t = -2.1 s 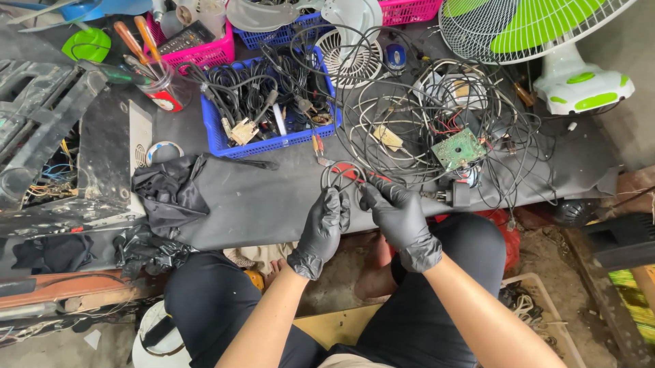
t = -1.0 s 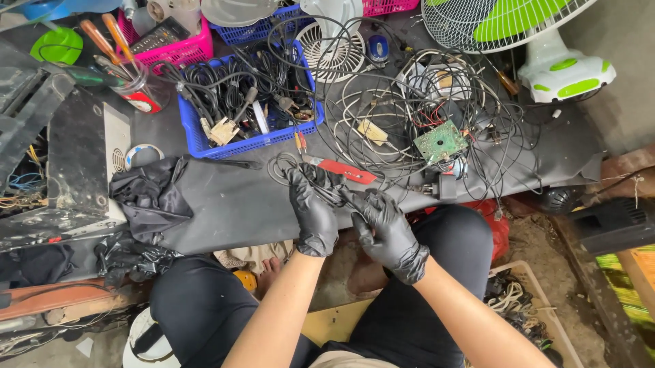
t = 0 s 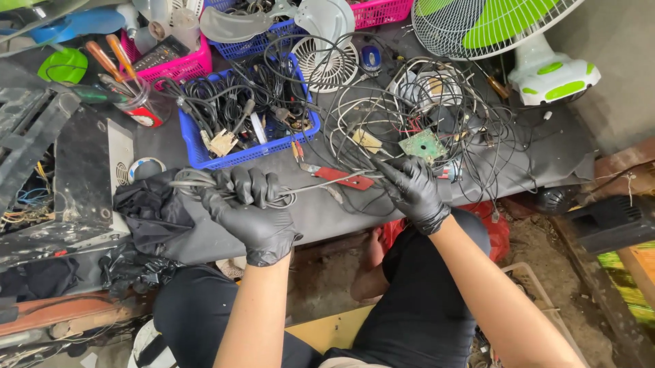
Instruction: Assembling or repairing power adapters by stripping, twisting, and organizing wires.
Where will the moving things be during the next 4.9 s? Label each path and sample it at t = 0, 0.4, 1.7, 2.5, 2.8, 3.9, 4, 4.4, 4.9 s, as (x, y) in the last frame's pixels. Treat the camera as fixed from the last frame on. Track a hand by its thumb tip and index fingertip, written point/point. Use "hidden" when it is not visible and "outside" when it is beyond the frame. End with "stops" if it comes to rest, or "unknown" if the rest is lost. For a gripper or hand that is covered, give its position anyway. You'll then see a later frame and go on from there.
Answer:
gray power cable: (237, 188) (237, 186) (55, 278) (89, 258) (80, 271) (206, 225) (229, 216) (269, 186) (267, 173)
tangle of wires with green circuit board: (420, 125) (420, 125) (428, 124) (407, 130) (415, 124) (427, 118) stops
left hand: (219, 188)/(229, 191) (212, 181)/(231, 189) (10, 293)/(38, 304) (30, 278)/(68, 281) (23, 286)/(22, 281) (157, 204)/(181, 226) (194, 197)/(216, 214) (245, 164)/(269, 179) (260, 156)/(269, 177)
right hand: (384, 177)/(377, 164) (379, 191)/(370, 186) (403, 171)/(386, 145) (323, 255)/(308, 240) (332, 230)/(332, 224) (461, 51)/(467, 41) (438, 70)/(441, 53) (349, 156)/(341, 166) (328, 217)/(324, 226)

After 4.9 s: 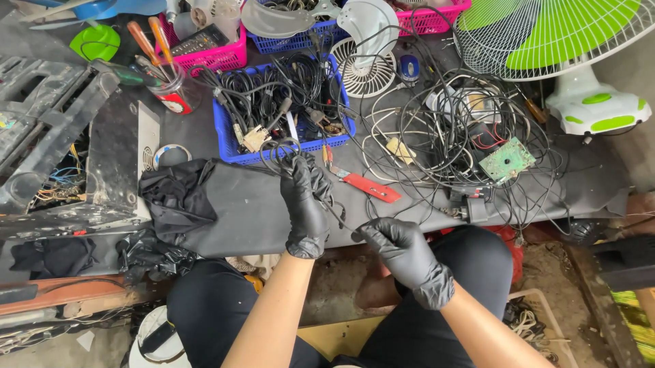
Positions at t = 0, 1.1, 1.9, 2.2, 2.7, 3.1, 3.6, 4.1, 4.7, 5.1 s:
gray power cable: (304, 179) (360, 205) (375, 211) (372, 212) (338, 191) (356, 198) (358, 206) (351, 205) (359, 234) (360, 236)
left hand: (299, 161)/(304, 183) (371, 191)/(364, 202) (394, 231)/(391, 230) (379, 229)/(381, 217) (346, 192)/(352, 195) (357, 189)/(356, 193) (401, 239)/(377, 212) (364, 211)/(366, 211) (382, 248)/(373, 243) (365, 248)/(359, 266)
right hand: (363, 231)/(358, 239) (374, 203)/(378, 201) (379, 185)/(379, 184) (380, 187)/(380, 182) (372, 191)/(365, 202) (382, 194)/(377, 204) (372, 206)/(372, 206) (350, 214)/(347, 198) (370, 174)/(343, 176) (390, 167)/(373, 202)

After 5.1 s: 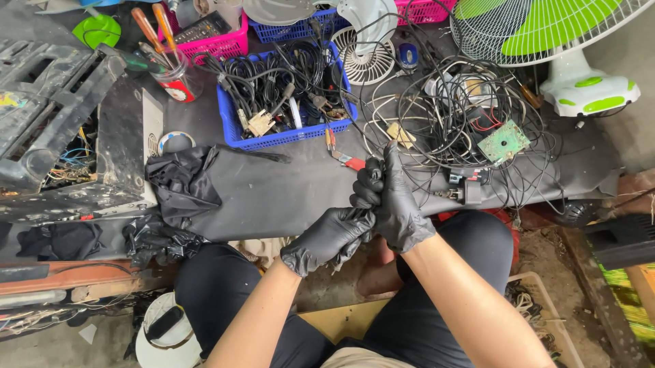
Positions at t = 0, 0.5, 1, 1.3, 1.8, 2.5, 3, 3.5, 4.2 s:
gray power cable: (365, 210) (358, 192) (260, 135) (260, 149) (265, 151) (259, 149) (263, 157) (280, 164) (294, 168)
thin white tape roll: (295, 112) (295, 112) (295, 112) (295, 112) (295, 112) (284, 98) (300, 132) (311, 140) (327, 150)
left hand: (370, 221)/(364, 239) (358, 204)/(355, 227) (267, 135)/(273, 158) (268, 151)/(274, 168) (271, 152)/(278, 170) (265, 157)/(273, 167) (277, 163)/(280, 163) (299, 165)/(298, 162) (314, 172)/(313, 171)
right hand: (395, 141)/(378, 176) (376, 123)/(352, 147) (331, 103)/(316, 94) (306, 108)/(289, 102) (310, 133)/(293, 121) (292, 113)/(280, 106) (311, 138)/(312, 128) (317, 153)/(320, 142) (328, 161)/(332, 155)

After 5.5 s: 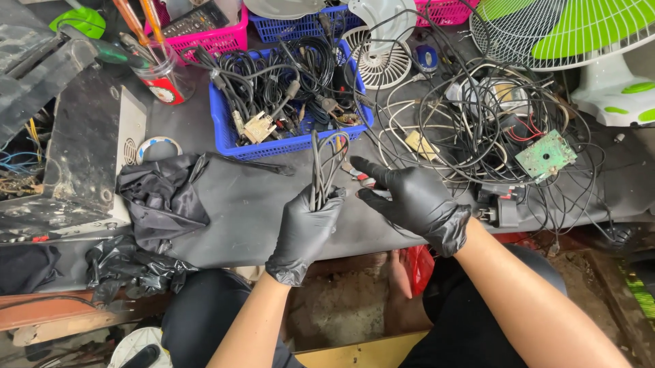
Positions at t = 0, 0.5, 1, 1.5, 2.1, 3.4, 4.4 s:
gray power cable: (322, 184) (313, 178) (330, 183) (336, 185) (341, 187) (330, 187) (315, 189)
thin white tape roll: (366, 181) (381, 191) (355, 196) (350, 195) hidden (348, 200) (343, 194)
left hand: (336, 196)/(336, 195) (327, 184)/(329, 185) (340, 195)/(333, 200) (337, 195)/(332, 205) (336, 199)/(328, 208) (331, 195)/(326, 202) (340, 210)/(318, 229)
right hand: (367, 190)/(356, 165) (371, 194)/(366, 185) (344, 196)/(338, 188) (338, 197)/(336, 191) (333, 194)/(344, 195) (356, 202)/(348, 196) (349, 201)/(357, 198)

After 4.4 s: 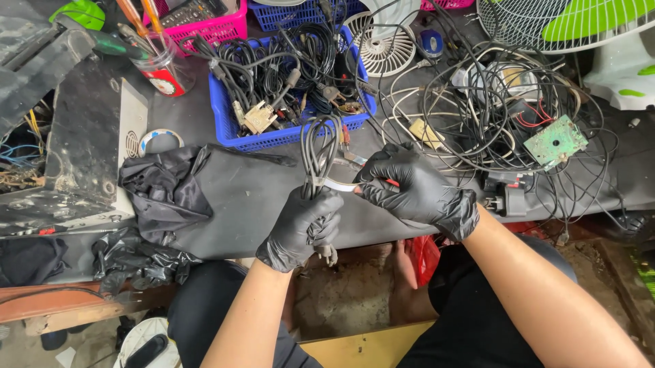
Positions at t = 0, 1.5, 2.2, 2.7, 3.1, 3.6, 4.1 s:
gray power cable: (317, 179) (347, 223) (331, 178) (318, 174) (313, 168) (303, 161) (313, 171)
thin white tape roll: (346, 184) (346, 192) (358, 188) (354, 174) (346, 160) (338, 158) (339, 137)
left hand: (343, 200)/(321, 220) (365, 226)/(349, 220) (348, 190)/(344, 204) (335, 185)/(331, 196) (319, 173)/(324, 185) (314, 172)/(310, 169) (329, 168)/(317, 158)
right hand: (353, 191)/(361, 188) (349, 205)/(348, 204) (375, 201)/(374, 191) (374, 183)/(370, 173) (366, 161)/(361, 154) (358, 136)/(339, 164) (327, 149)/(334, 150)

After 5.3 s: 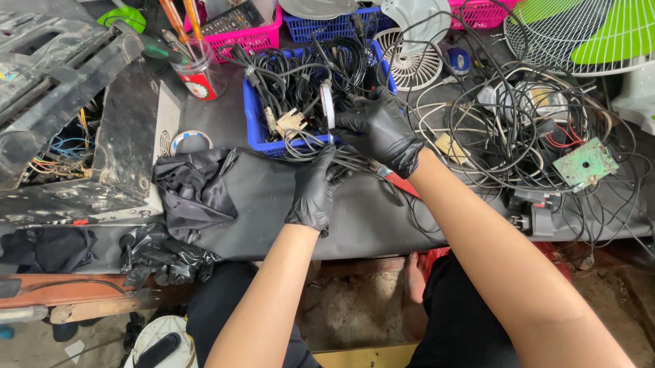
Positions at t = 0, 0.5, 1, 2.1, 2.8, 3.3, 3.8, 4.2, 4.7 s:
red utility knife: (399, 181) (399, 181) (401, 181) (374, 150) (368, 150) stops
right hand: (342, 137)/(336, 127) (341, 139)/(331, 125) (405, 202)/(403, 172) (382, 156)/(377, 145) (372, 154)/(369, 142) (363, 156)/(361, 145) (372, 154)/(369, 143) stops

